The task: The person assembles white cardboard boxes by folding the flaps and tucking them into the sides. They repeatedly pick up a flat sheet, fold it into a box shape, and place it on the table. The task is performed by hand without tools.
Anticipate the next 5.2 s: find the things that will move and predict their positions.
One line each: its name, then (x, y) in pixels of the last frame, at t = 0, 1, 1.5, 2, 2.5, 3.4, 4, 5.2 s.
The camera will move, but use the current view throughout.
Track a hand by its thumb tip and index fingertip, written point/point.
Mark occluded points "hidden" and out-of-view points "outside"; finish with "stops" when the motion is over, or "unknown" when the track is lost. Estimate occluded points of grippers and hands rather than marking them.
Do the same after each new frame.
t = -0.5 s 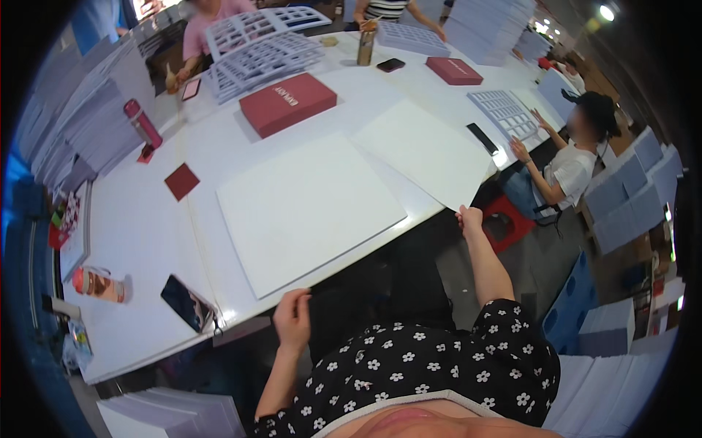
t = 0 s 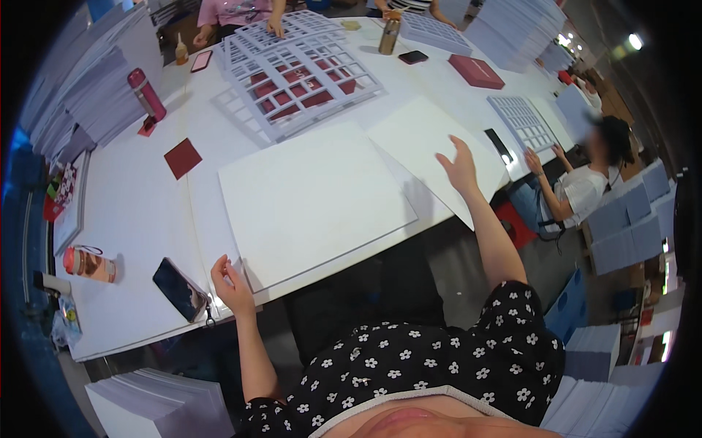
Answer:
gray die-cut grid frame: (307, 82) (290, 85) (310, 205) (314, 196) (318, 198) (314, 196) hidden hidden
large white cardboard sheet: (437, 151) (437, 151) (437, 151) (437, 151) (437, 151) (438, 153) (330, 173) (305, 181)
left hand: (228, 266)/(225, 258) (233, 275)/(229, 269) (221, 267)/(219, 262) (248, 275)/(229, 269) (253, 286)/(236, 280) (234, 280)/(225, 268) (185, 263)/(216, 240) (235, 261)/(226, 251)
right hand: (438, 155)/(452, 136) (344, 121)/(322, 91) (368, 253)/(340, 218) (390, 221)/(399, 183) (409, 220)/(409, 210) (459, 205)/(457, 202) (426, 217)/(416, 205) (398, 204)/(394, 190)

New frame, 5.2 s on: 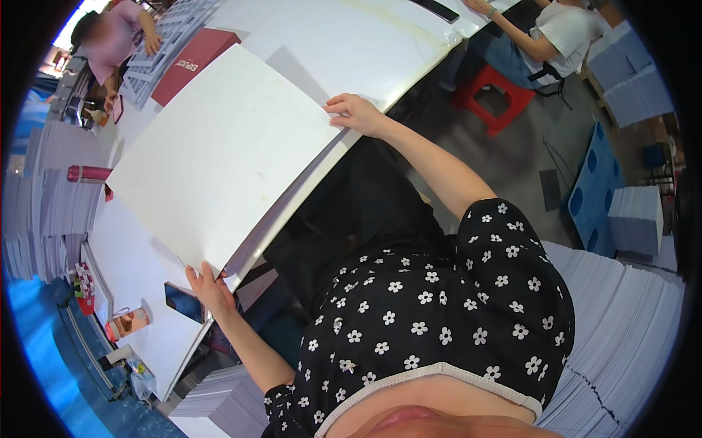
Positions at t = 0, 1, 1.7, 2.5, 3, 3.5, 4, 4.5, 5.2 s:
large white cardboard sheet: (225, 157) (223, 170) (234, 176) (231, 176) (236, 166) stops
left hand: (203, 262)/(194, 256) (208, 260)/(200, 255) (216, 262)/(203, 254) (224, 260)/(209, 247) (221, 266)/(209, 249) (216, 270)/(207, 256) (224, 267)/(212, 257) (225, 260)/(212, 249) (224, 254)/(210, 246)
right hand: (332, 123)/(321, 111) (333, 152)/(315, 128) (337, 179)/(307, 164) (338, 175)/(308, 161) (325, 185)/(306, 159) (252, 127)/(257, 97) (232, 108)/(243, 81) (178, 209)/(168, 191) (320, 172)/(314, 129)

